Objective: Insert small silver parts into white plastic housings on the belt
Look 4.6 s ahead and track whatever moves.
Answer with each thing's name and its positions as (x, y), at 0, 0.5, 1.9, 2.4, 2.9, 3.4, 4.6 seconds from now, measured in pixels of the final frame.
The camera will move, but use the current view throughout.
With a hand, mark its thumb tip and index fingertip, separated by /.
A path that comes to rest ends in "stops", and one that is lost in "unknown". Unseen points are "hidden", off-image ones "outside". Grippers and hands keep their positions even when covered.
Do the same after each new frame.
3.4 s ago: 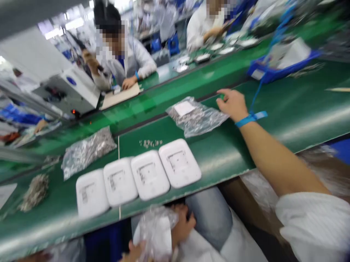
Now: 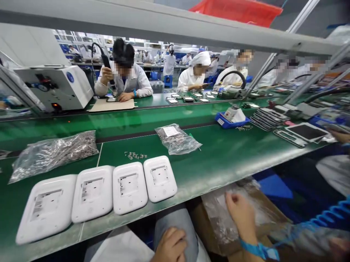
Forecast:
white plastic housing: (160, 178) (160, 178) (154, 188) (127, 191) (93, 184) (91, 187) (91, 187)
white plastic housing: (130, 187) (130, 187) (121, 186) (91, 192) (50, 193) (44, 205) (44, 205)
white plastic housing: (92, 193) (92, 193) (80, 199) (39, 211) outside outside outside
green-handled screwdriver: hidden hidden (218, 123) (187, 136) (146, 141) (148, 136) (148, 143)
left hand: (178, 246)/(186, 244) (183, 248)/(187, 247) (143, 187)/(111, 173) (113, 191)/(75, 180) (76, 184)/(39, 182) (185, 180)/(181, 181) (176, 171)/(172, 175)

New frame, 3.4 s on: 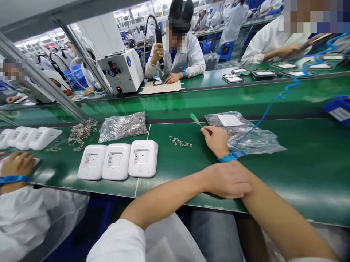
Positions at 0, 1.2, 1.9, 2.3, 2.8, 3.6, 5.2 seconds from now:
green-handled screwdriver: (197, 122) (196, 127) (205, 126) (222, 141) (207, 131) (192, 130) (203, 137)
left hand: (245, 187)/(236, 185) (231, 171)/(223, 173) (209, 144)/(210, 144) (227, 160)/(230, 160) (199, 134)/(195, 134) (198, 129)/(190, 133) (204, 144)/(204, 151)
right hand: (203, 129)/(201, 129) (198, 128)/(195, 126) (212, 119)/(211, 123) (216, 120)/(219, 130) (215, 126)/(216, 133) (196, 140)/(200, 140) (207, 131)/(203, 129)

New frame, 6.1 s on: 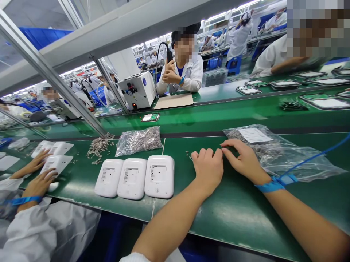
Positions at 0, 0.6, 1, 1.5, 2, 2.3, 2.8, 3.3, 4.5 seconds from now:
green-handled screwdriver: (231, 153) (232, 152) (235, 163) (238, 178) stops
left hand: (220, 155)/(218, 156) (231, 165)/(229, 167) (233, 164)/(232, 163) (195, 153)/(201, 149) (196, 149)/(201, 146) (196, 152)/(200, 149) (201, 145)/(201, 146) (186, 146)/(188, 146) (236, 169)/(235, 169)
right hand: (224, 148)/(221, 147) (221, 149)/(221, 150) (224, 147)/(225, 146) (221, 155)/(221, 155) (209, 161)/(207, 160) (219, 152)/(219, 151) (217, 154)/(215, 153) (218, 153)/(215, 154) (342, 183)/(338, 186)

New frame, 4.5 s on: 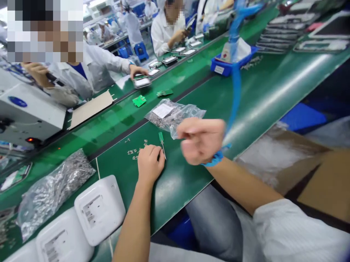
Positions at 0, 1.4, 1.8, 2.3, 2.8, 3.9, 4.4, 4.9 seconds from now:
tangled bunch of small silver parts: hidden hidden (191, 118) (185, 92) (133, 148) (151, 146) (148, 143) (148, 143)
left hand: (162, 151)/(163, 151) (169, 158)/(169, 153) (168, 158)/(169, 153) (165, 165)/(168, 162) (151, 155)/(126, 145) (157, 149)/(151, 142) (145, 149)/(150, 146) (145, 147)/(147, 146)
right hand: (183, 141)/(185, 143) (175, 116)/(179, 118) (191, 118)/(193, 118) (186, 70)/(182, 73) (133, 140)/(128, 138) (151, 141)/(155, 142) (153, 139)/(155, 141) (151, 142)/(154, 144)

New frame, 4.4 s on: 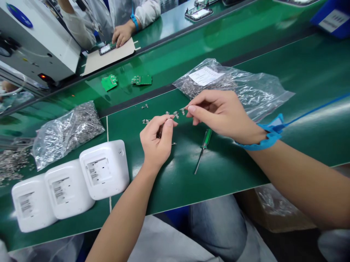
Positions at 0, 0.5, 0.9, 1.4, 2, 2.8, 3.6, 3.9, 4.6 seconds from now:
tangled bunch of small silver parts: (177, 114) (175, 114) (173, 116) (175, 113) (179, 113) (182, 122) (181, 120) stops
left hand: (171, 121)/(177, 119) (170, 118)/(173, 117) (171, 117)/(172, 117) (170, 117)/(172, 117) (179, 120)/(173, 120) (176, 124)/(182, 127) (178, 124)/(182, 126) (177, 122)/(179, 121) (176, 121)/(176, 122)
right hand: (187, 109)/(187, 114) (181, 113)/(182, 117) (177, 126)/(179, 131) (182, 120)/(183, 118) (185, 110)/(189, 110) (192, 117)/(187, 125) (183, 123)/(178, 117) (184, 114)/(186, 119) (191, 117)/(189, 123)

